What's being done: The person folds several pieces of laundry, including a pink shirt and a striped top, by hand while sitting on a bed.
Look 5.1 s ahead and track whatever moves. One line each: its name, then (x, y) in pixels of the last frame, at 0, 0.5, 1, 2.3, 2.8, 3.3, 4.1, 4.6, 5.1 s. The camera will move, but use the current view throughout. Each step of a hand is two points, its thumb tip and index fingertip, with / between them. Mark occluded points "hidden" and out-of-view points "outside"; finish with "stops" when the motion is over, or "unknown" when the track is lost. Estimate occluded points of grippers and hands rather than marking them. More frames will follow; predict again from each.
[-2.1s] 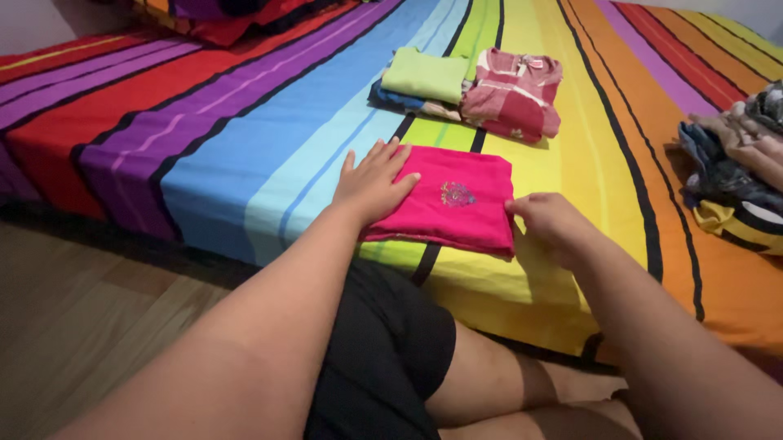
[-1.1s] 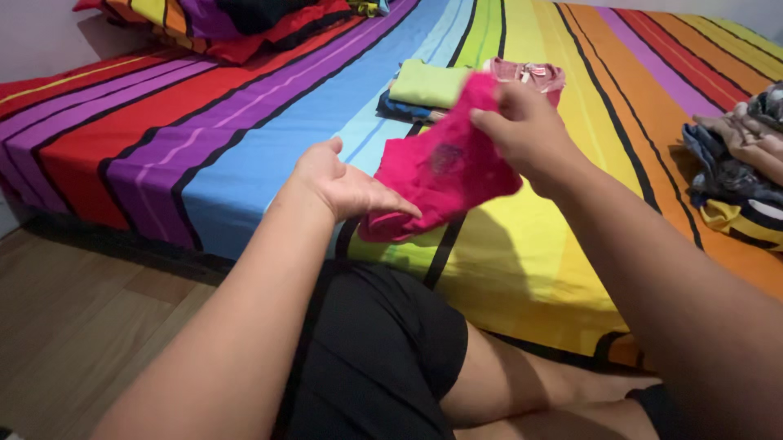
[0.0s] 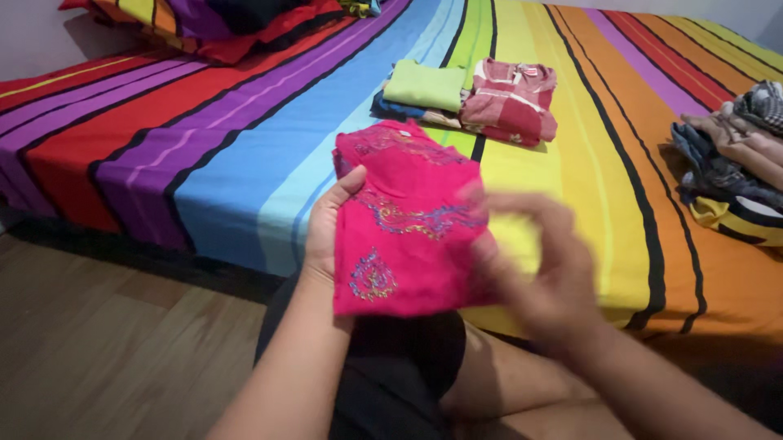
pink embroidered shirt: (409, 220) (489, 267) (517, 249) (566, 207) (584, 133) (537, 71) (518, 84) (516, 91) (515, 94)
left hand: (361, 170)/(406, 162) (437, 191)/(480, 190) (450, 190)/(470, 191) (441, 138)/(406, 107) (437, 166)/(412, 140) stops
right hand: (479, 248)/(486, 216) (583, 196)/(512, 196) (573, 198)/(526, 197) (622, 154)/(575, 151) (632, 88)/(596, 83) (577, 28)/(552, 21) (552, 55)/(533, 52) (544, 58)/(529, 60) (545, 68)/(544, 78)

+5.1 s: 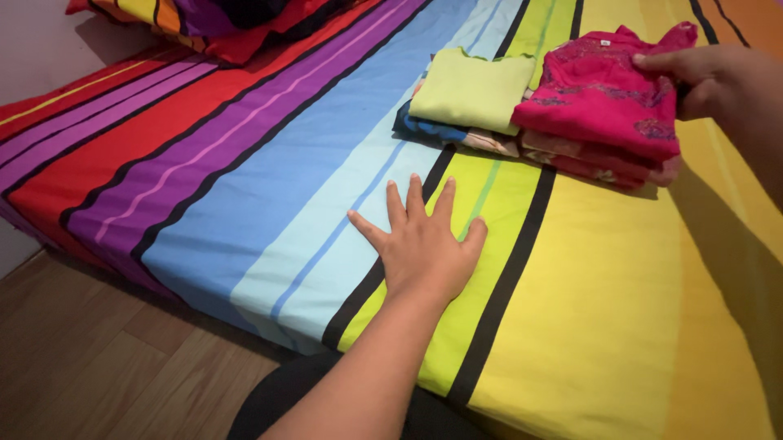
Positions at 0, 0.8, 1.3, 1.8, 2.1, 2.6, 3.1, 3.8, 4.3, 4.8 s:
left hand: (475, 225)/(445, 177) (477, 224)/(444, 177) (475, 221)/(442, 179) (475, 223)/(443, 179) (476, 224)/(442, 180) (476, 224)/(443, 180) (475, 228)/(441, 185) (568, 171)/(593, 109) (585, 135)/(571, 108) (570, 182)/(593, 108)
right hand: (661, 53)/(656, 66) (531, 118)/(541, 91) (570, 73)/(587, 50) (577, 80)/(592, 65) (590, 59)/(603, 48) (608, 222)/(656, 155) (633, 243)/(670, 210) stops

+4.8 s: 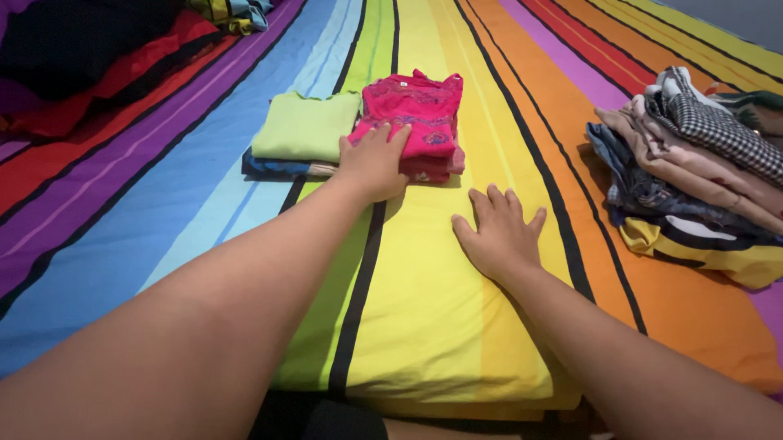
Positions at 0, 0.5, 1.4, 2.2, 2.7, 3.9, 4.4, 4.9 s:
pink embroidered shirt: (411, 115) (409, 117) (409, 117) (395, 106) (406, 101) (393, 150) (371, 249) (385, 265)
light green top: (306, 126) (306, 126) (306, 126) (306, 126) (321, 65) (307, 121) stops
blue floral blouse: (290, 167) (290, 167) (290, 167) (290, 167) (281, 84) (279, 149) stops
left hand: (405, 184)/(406, 124) (335, 181)/(322, 112) (378, 158)/(350, 108) (310, 163)/(265, 144) (369, 93)/(326, 67) (315, 186)/(376, 150) (320, 228)/(301, 214) (307, 248)/(291, 209)
right hand: (457, 221)/(477, 191) (457, 221)/(476, 193) (463, 221)/(484, 192) (404, 142)/(396, 121) (411, 145)/(402, 112) (405, 182)/(381, 155) (378, 330)/(350, 276) (350, 155)/(346, 119)

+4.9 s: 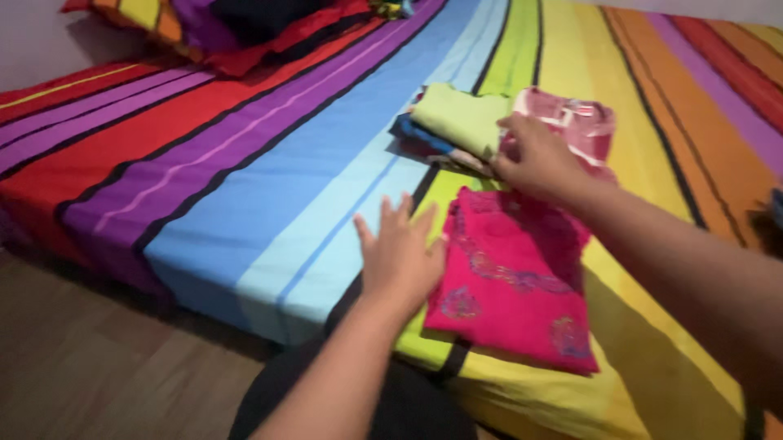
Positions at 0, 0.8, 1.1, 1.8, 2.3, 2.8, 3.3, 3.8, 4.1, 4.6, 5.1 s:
light green top: (460, 119) (459, 87) (406, 133) (323, 203) stops
blue floral blouse: (438, 147) (438, 147) (438, 147) (439, 126) (450, 104) (400, 142) (525, 178) (566, 178) (577, 104) (566, 131) (581, 132)
left hand: (442, 242)/(433, 201) (414, 129)/(431, 141) (362, 123)/(421, 121) (282, 141)/(260, 111) (401, 125)/(418, 143) (376, 129)/(407, 115) (457, 115)/(514, 109) (535, 115)/(545, 123) (551, 73)/(552, 38) (526, 117)/(511, 81) (518, 136)/(498, 103)
right hand: (497, 164)/(502, 128) (475, 92)/(477, 79) (425, 151)/(420, 129) (431, 175)/(436, 118) (448, 122)/(445, 113) (422, 172)/(398, 148) (599, 124)/(556, 120) (618, 138)/(601, 146) (634, 72)/(616, 79) (606, 123)/(598, 126) (604, 155)/(599, 146)

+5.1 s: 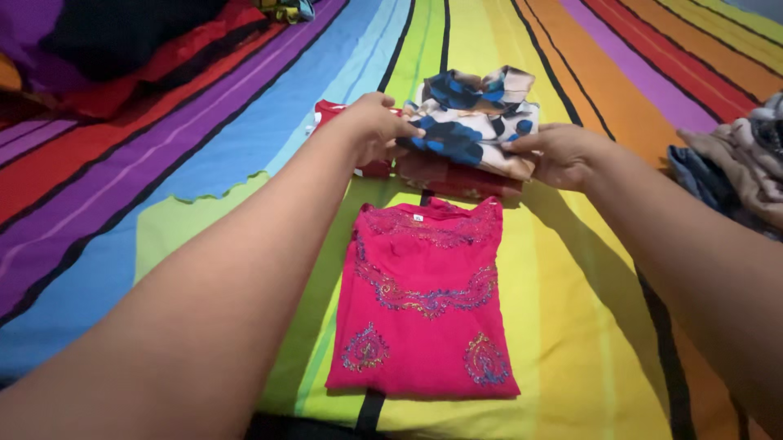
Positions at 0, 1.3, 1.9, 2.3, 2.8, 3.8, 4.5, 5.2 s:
pink embroidered shirt: (425, 296) (411, 300) (419, 294) (416, 291) (446, 232) (469, 118) (473, 128) (469, 122)
blue floral blouse: (471, 125) (461, 184) stops
left hand: (417, 135)/(394, 101) (192, 268)/(155, 265) (373, 232)/(340, 215) (364, 222)/(377, 218) (393, 167)/(401, 149) (438, 95)/(446, 61) (427, 136)/(403, 111) (442, 63)/(428, 81)
right hand: (505, 142)/(500, 132) (431, 269)/(443, 265) (451, 226)/(433, 227) (465, 214)/(434, 216) (509, 170)/(500, 168) (516, 101)/(512, 89) (504, 143)/(529, 117) (524, 87)/(525, 92)

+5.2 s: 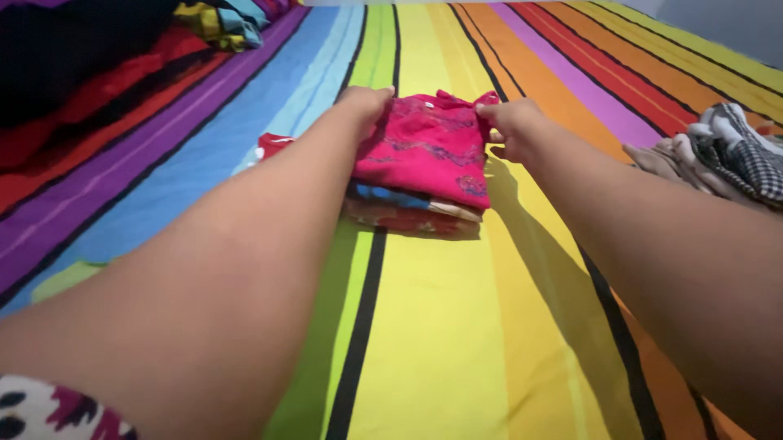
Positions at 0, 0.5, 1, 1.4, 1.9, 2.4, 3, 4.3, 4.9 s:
light green top: (67, 281) (67, 281) (67, 281) (67, 281) (67, 281) (67, 281) outside (284, 155) (268, 161)
left hand: (392, 90)/(380, 108) (383, 105)/(371, 105) (433, 156)/(414, 131) (433, 182)/(406, 147) (433, 178)/(401, 141) (82, 249)/(44, 257) (114, 254)/(114, 253) (258, 235)/(223, 193) (259, 239)/(230, 190)
right hand: (476, 108)/(478, 113) (469, 113)/(476, 111) (422, 145)/(426, 125) (403, 135)/(402, 116) (406, 119)/(404, 108) (284, 199)/(285, 206) (145, 245)/(146, 259) (335, 105)/(328, 118) (310, 120)/(338, 112)

